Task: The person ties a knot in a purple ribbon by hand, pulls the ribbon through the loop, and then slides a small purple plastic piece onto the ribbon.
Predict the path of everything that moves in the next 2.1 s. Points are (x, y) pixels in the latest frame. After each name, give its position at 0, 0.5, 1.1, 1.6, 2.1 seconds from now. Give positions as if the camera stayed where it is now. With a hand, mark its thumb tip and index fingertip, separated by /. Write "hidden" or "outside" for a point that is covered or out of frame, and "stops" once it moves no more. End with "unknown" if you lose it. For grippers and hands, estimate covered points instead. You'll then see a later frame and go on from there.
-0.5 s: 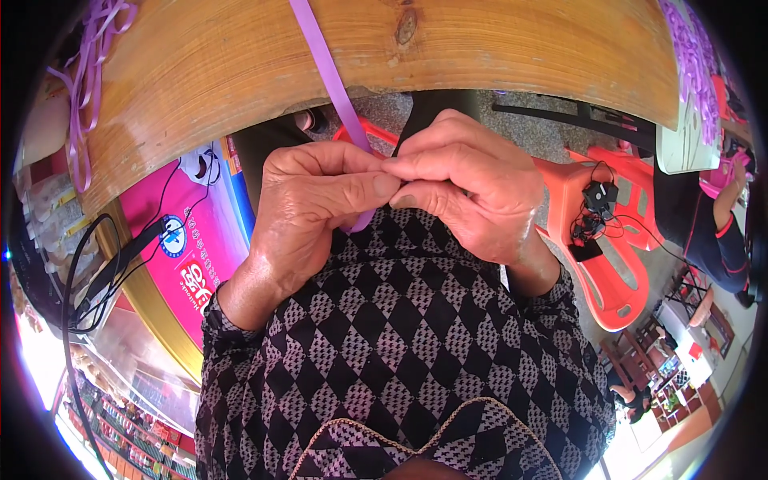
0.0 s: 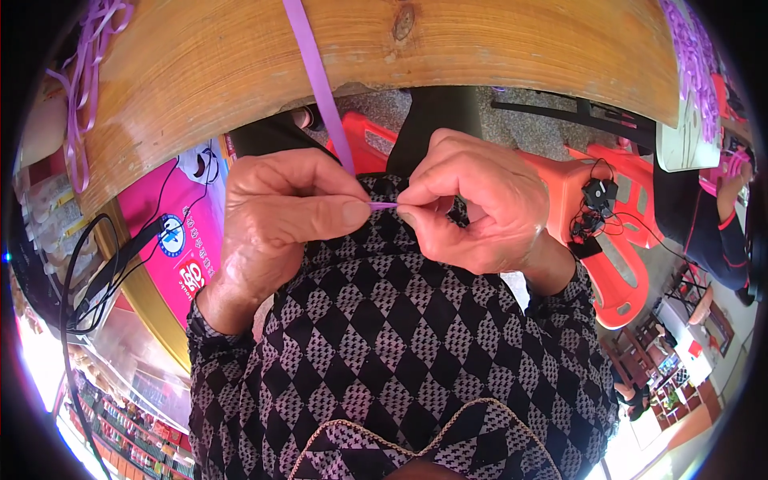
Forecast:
purple ribbon: (329, 110) (337, 101) (326, 76) (133, 97) outside
left hand: (365, 209)/(362, 201) (380, 188)/(381, 174) (373, 242)/(354, 222) unknown
right hand: (413, 198)/(416, 193) (399, 217)/(409, 168) (405, 248)/(421, 228) (356, 99)/(322, 37) outside

